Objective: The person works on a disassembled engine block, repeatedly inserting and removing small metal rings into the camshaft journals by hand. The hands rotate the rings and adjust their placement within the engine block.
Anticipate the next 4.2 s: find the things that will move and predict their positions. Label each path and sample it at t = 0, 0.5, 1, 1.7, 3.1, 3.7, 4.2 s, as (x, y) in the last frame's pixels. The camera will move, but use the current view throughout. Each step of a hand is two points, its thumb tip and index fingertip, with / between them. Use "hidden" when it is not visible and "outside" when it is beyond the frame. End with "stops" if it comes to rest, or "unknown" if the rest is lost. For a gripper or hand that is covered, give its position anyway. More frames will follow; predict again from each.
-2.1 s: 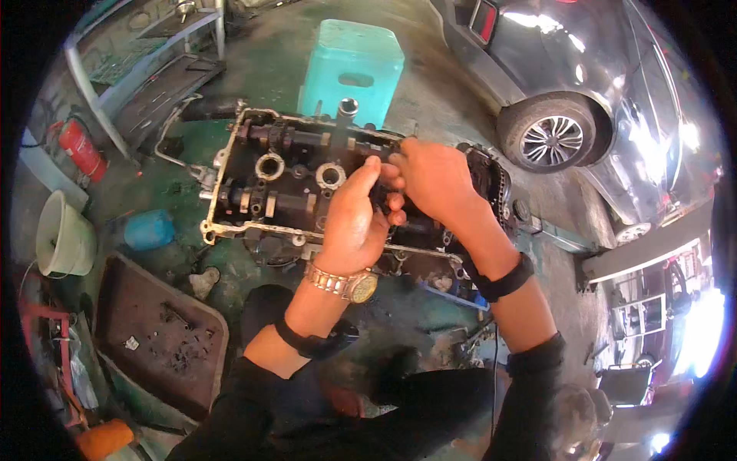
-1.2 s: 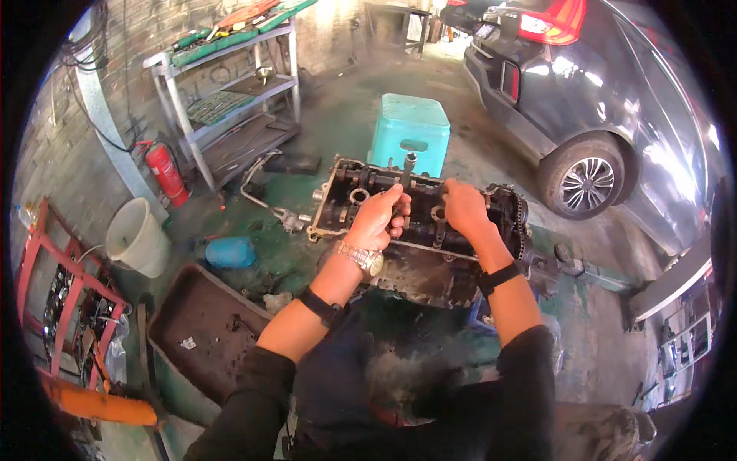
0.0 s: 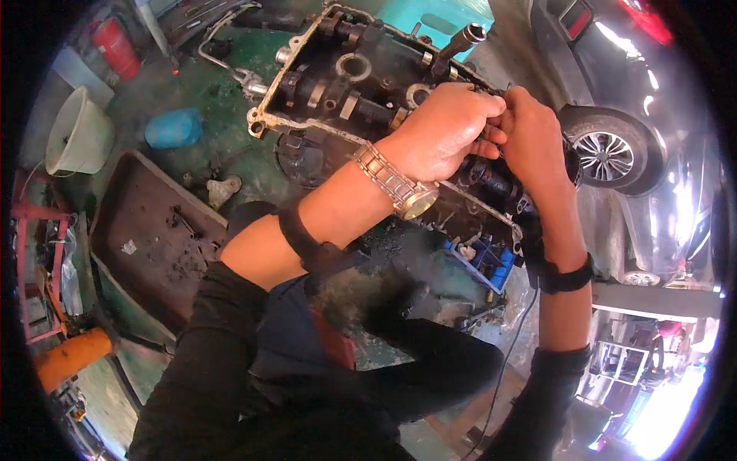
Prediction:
handful of dark bolts: (470, 95) (464, 96) (457, 97) (445, 88) (485, 143) (466, 110) (451, 88)
left hand: (502, 99)/(509, 111) (494, 107)/(501, 120) (480, 102)/(488, 114) (472, 93)/(480, 102) (513, 150)/(511, 159) (496, 114)/(498, 124) (479, 89)/(488, 102)

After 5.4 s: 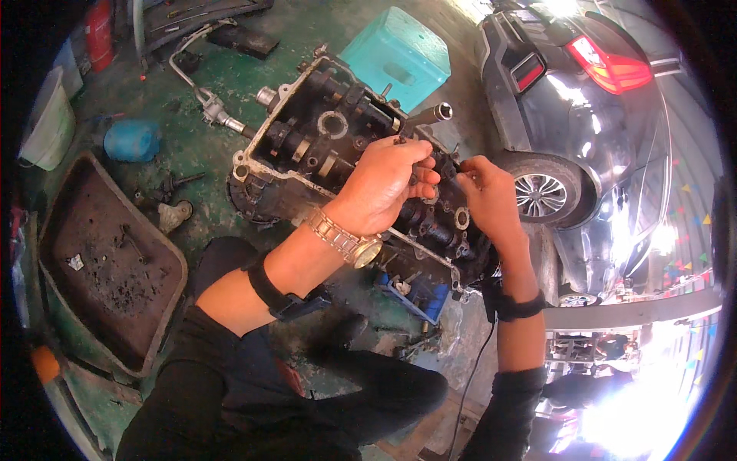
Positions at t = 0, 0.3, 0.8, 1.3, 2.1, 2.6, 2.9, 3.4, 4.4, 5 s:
handful of dark bolts: (407, 148) (405, 147) (413, 169) (416, 174) (407, 159) (411, 161) (411, 158) (413, 157) (417, 162) (414, 164)
dark camshaft cap bolt: (457, 168) (447, 172) (446, 170) (446, 169) (447, 166) (447, 166) (450, 168) (446, 168) (443, 163) (438, 157)
right hand: (464, 175)/(468, 167) (453, 180)/(458, 169) (450, 177)/(453, 169) (442, 171)/(450, 174) (503, 183)/(507, 180) (467, 185)/(471, 174) (453, 184)/(457, 172) (447, 179)/(453, 173) (445, 173)/(450, 169) (431, 177)/(443, 164)

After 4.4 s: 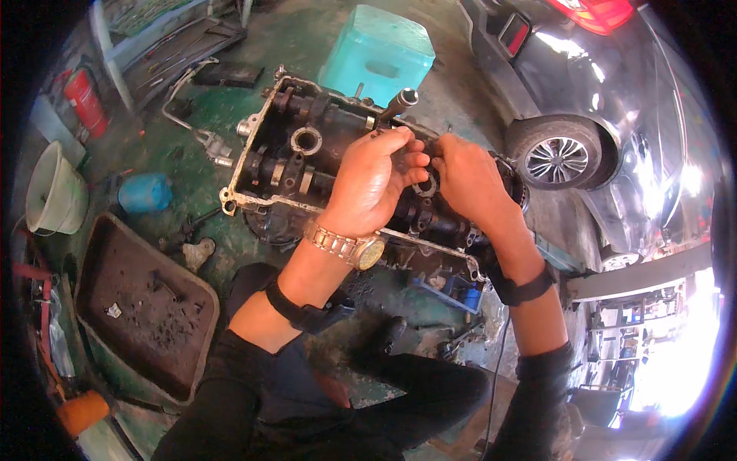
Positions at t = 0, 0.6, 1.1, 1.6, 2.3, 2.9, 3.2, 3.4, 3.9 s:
handful of dark bolts: (398, 157) (397, 159) (402, 170) (403, 170) (402, 170) (400, 169) (395, 166) (401, 171) (409, 178)
dark camshaft cap bolt: (432, 150) (425, 145) hidden hidden hidden hidden (439, 153) (426, 180) hidden
left hand: (402, 129)/(411, 136) (398, 133)/(408, 141) (403, 141)/(416, 149) (405, 143)/(418, 151) (404, 143)/(418, 149) (401, 138)/(415, 148) (393, 140)/(409, 148) (395, 146)/(414, 153) (403, 151)/(427, 161)
right hand: (439, 160)/(444, 154) (426, 167)/(435, 151) (427, 171)/(434, 161) (422, 174)/(431, 161) (421, 174)/(433, 159) (421, 165)/(436, 159) (436, 165)/(447, 159) (419, 193)/(427, 171) (427, 195)/(427, 171)

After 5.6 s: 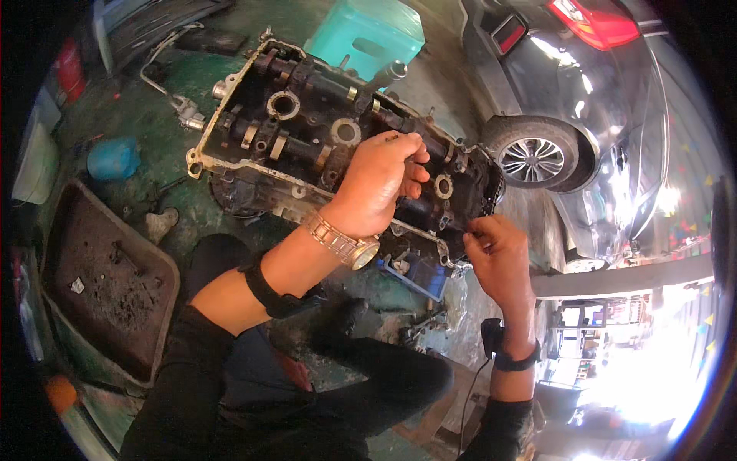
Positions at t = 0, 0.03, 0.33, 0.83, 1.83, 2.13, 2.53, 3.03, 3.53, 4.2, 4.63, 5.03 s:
handful of dark bolts: (394, 139) (394, 139) (395, 138) (393, 138) (393, 138) (394, 137) (394, 138) (394, 139) (394, 138) (390, 153) stops
dark camshaft cap bolt: (446, 220) (446, 220) (446, 220) (449, 224) (449, 222) (450, 225) (450, 221) (448, 221) (443, 215) (437, 207) stops
left hand: (414, 135)/(422, 149) (414, 135)/(422, 149) (416, 135)/(422, 148) (415, 135)/(423, 148) (417, 135)/(423, 148) (418, 135)/(423, 149) (417, 135)/(423, 148) (417, 135)/(423, 149) (417, 135)/(424, 149) (402, 128)/(409, 140) stops
right hand: (473, 235)/(476, 229) (473, 235)/(475, 229) (467, 235)/(469, 229) (458, 231)/(459, 224) (449, 230)/(459, 223) (454, 233)/(460, 222) (445, 228)/(459, 230) (447, 227)/(456, 225) (446, 225)/(457, 226) (435, 222)/(450, 221) stops

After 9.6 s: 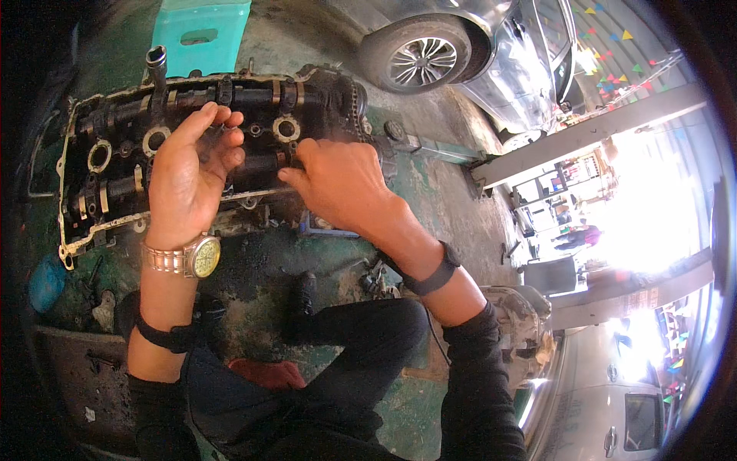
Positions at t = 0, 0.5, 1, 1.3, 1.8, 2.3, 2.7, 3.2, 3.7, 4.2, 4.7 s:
handful of dark bolts: (213, 137) (214, 137) (216, 136) (217, 137) (220, 136) (223, 137) (229, 136) (239, 140) stops
left hand: (206, 108)/(222, 113) (207, 108)/(223, 113) (208, 107)/(225, 114) (210, 107)/(226, 113) (212, 106)/(228, 113) (215, 107)/(230, 115) (221, 109)/(237, 115) (231, 109)/(252, 121) stops

